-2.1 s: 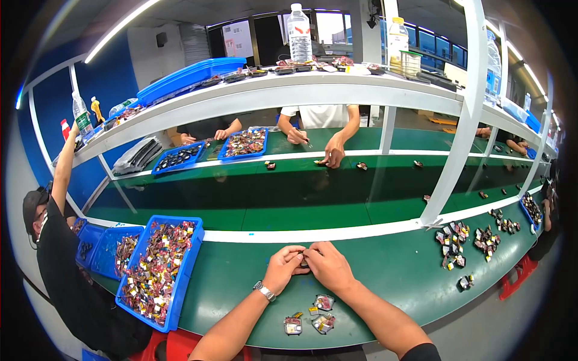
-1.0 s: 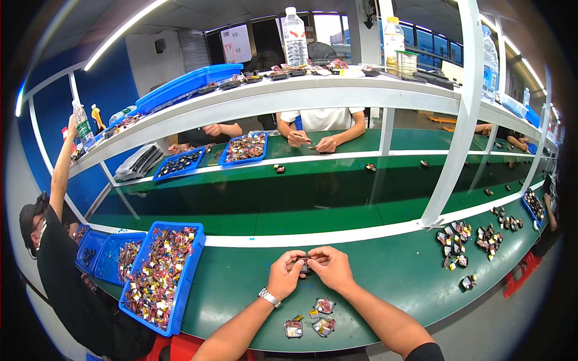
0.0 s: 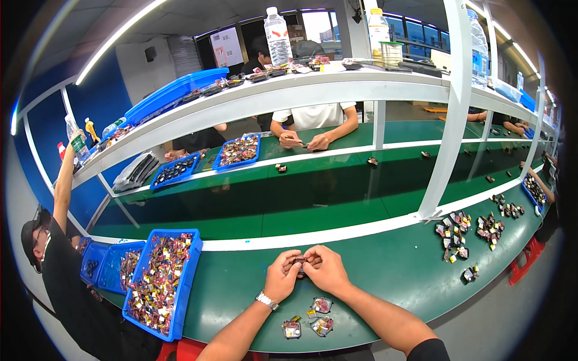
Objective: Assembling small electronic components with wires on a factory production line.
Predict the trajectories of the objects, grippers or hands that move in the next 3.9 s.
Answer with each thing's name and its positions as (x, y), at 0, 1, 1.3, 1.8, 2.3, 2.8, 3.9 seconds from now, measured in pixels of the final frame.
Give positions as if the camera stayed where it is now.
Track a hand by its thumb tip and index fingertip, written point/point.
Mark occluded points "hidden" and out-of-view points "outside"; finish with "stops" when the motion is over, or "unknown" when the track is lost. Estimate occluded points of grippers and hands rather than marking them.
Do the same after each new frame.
small black component with wires: (301, 263) (299, 262) (304, 262) (299, 264) (296, 264) (294, 264) (365, 212)
right hand: (305, 263)/(307, 257) (299, 267)/(304, 263) (301, 265)/(306, 261) (300, 266)/(302, 260) (306, 261)/(308, 257) (302, 264)/(305, 261) (328, 294)/(328, 290)

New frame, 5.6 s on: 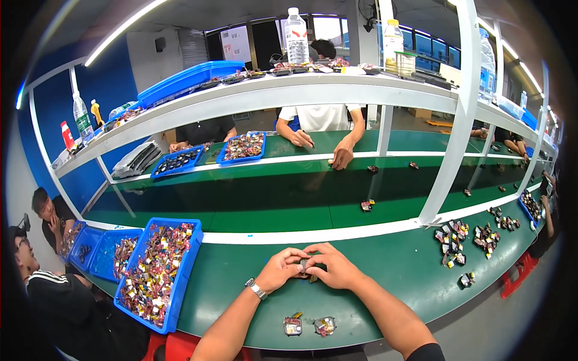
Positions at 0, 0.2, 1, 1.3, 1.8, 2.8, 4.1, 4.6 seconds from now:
small black component with wires: (307, 269) (306, 267) (304, 262) (302, 262) (307, 259) (306, 255) (306, 258) (312, 260)
right hand: (310, 270)/(309, 267) (310, 270)/(308, 268) (305, 268)/(303, 261) (304, 267)/(302, 260) (306, 266)/(302, 260) (309, 263)/(308, 257) (306, 261)/(308, 255) (305, 260)/(305, 252)

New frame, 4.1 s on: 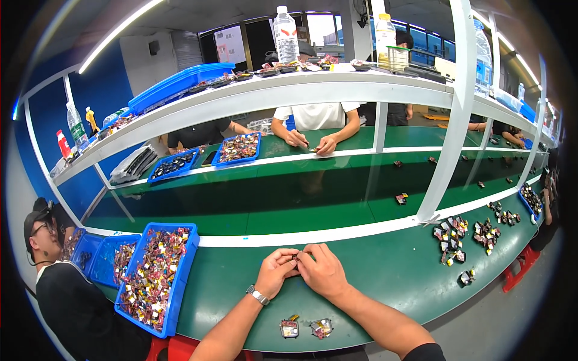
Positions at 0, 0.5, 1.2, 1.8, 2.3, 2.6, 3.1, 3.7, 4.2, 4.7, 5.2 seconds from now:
small black component with wires: (297, 263) (306, 265) (292, 257) (410, 205) stops
small black component with wires: (322, 328) (322, 328) (322, 328) (322, 328) (315, 276) (302, 255) (296, 257) (297, 265) stops
right hand: (302, 263)/(303, 257) (301, 262)/(300, 254) (302, 257)/(301, 251) (333, 283)/(329, 273) (325, 272)/(326, 268) (306, 255)/(310, 254) (308, 264)/(304, 258) (304, 268)/(303, 261) (305, 272)/(304, 268) (305, 268)/(304, 264) (306, 264)/(306, 261)

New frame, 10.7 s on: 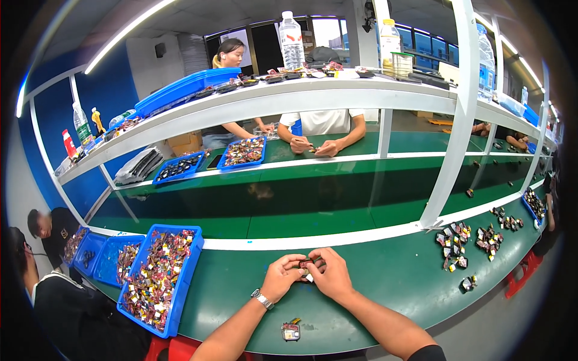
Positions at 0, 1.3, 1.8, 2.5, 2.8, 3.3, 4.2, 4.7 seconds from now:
small black component with wires: (309, 269) (331, 219) stops
small black component with wires: (291, 331) (291, 331) (291, 331) (291, 331) (291, 331) (293, 332) (315, 259) (310, 258)
left hand: (303, 270)/(304, 258) (290, 258)/(293, 254) (288, 264)/(292, 261) (291, 264)/(295, 261) (289, 260)/(292, 258) (296, 255)/(300, 252) (301, 255)/(305, 246) (302, 259)/(306, 247)
right hand: (310, 263)/(313, 258) (331, 198)/(337, 198) outside outside outside (294, 332)/(293, 306) (314, 269)/(316, 249) (309, 268)/(310, 249)

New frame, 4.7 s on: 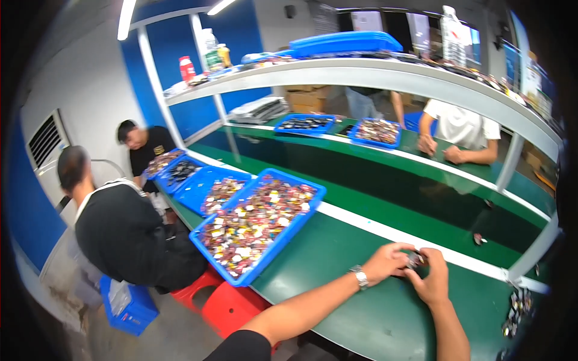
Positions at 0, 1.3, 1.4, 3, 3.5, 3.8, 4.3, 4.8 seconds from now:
left hand: (407, 259)/(413, 249) (399, 268)/(407, 257) (399, 268)/(407, 257) (397, 262)/(405, 256) (392, 260)/(398, 255) (405, 262)/(414, 256) (394, 263)/(399, 257) (397, 263)/(403, 255)
right hand: (409, 271)/(420, 252) (406, 268)/(408, 263) (407, 268)/(408, 263) (404, 272)/(407, 265) (400, 272)/(402, 265) (409, 273)/(410, 265) stops

